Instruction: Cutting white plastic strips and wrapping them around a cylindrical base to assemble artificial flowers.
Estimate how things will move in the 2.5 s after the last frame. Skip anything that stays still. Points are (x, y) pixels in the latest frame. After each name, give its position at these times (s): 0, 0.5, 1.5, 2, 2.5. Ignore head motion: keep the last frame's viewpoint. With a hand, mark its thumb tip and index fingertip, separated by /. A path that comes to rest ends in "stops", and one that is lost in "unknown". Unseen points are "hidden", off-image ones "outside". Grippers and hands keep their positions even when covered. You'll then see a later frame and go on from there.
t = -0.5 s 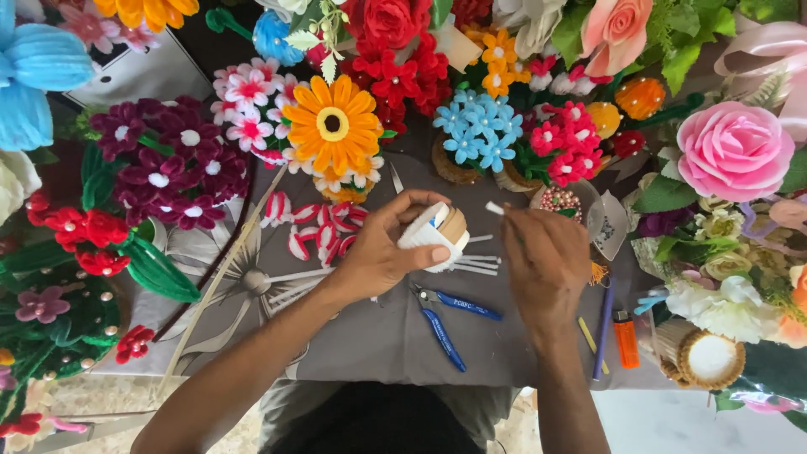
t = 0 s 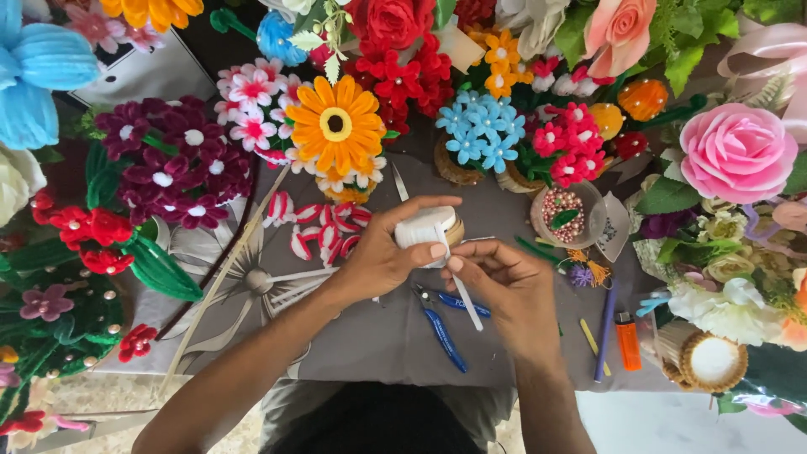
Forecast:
white plastic strip: (459, 280) (462, 291) (466, 297) (464, 299) (450, 298)
left hand: (446, 252)/(454, 206) (454, 256)/(460, 212) (453, 255)/(457, 215) (452, 255)/(456, 219) (449, 258)/(457, 224)
right hand: (449, 261)/(450, 252) (448, 262)/(450, 256) (446, 264)/(449, 256) (446, 264)/(447, 258) (454, 242)/(443, 237)

